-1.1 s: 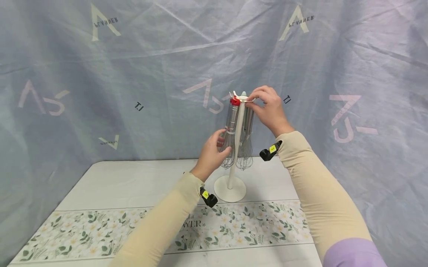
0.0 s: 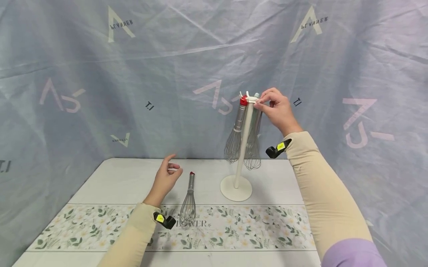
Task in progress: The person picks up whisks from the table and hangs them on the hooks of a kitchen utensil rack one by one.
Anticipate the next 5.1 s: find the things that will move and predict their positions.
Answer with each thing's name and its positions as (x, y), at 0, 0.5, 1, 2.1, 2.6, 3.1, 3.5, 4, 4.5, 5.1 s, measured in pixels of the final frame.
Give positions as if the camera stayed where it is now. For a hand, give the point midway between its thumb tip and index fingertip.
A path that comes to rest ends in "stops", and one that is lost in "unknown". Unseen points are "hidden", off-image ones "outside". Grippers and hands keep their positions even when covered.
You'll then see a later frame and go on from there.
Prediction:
steel whisk with red cap: (190, 195) (190, 195) (190, 194) (189, 186) (191, 177) (192, 172) (193, 163) (194, 156) (202, 147) (216, 139)
left hand: (179, 161) (184, 177) (191, 185) (192, 180) (193, 170) (194, 164) (194, 154) (196, 144) (204, 137) (220, 129)

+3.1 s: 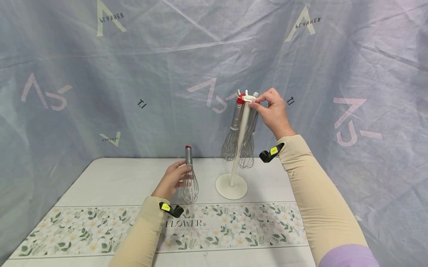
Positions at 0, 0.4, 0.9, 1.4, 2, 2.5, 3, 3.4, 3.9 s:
steel whisk with red cap: (189, 173) (190, 164) (193, 155) (200, 147) (214, 138) (222, 133) (224, 133) (231, 136) (239, 135)
left hand: (189, 163) (189, 154) (191, 143) (200, 136) (216, 128) (225, 124) (229, 126) (234, 130) (240, 135)

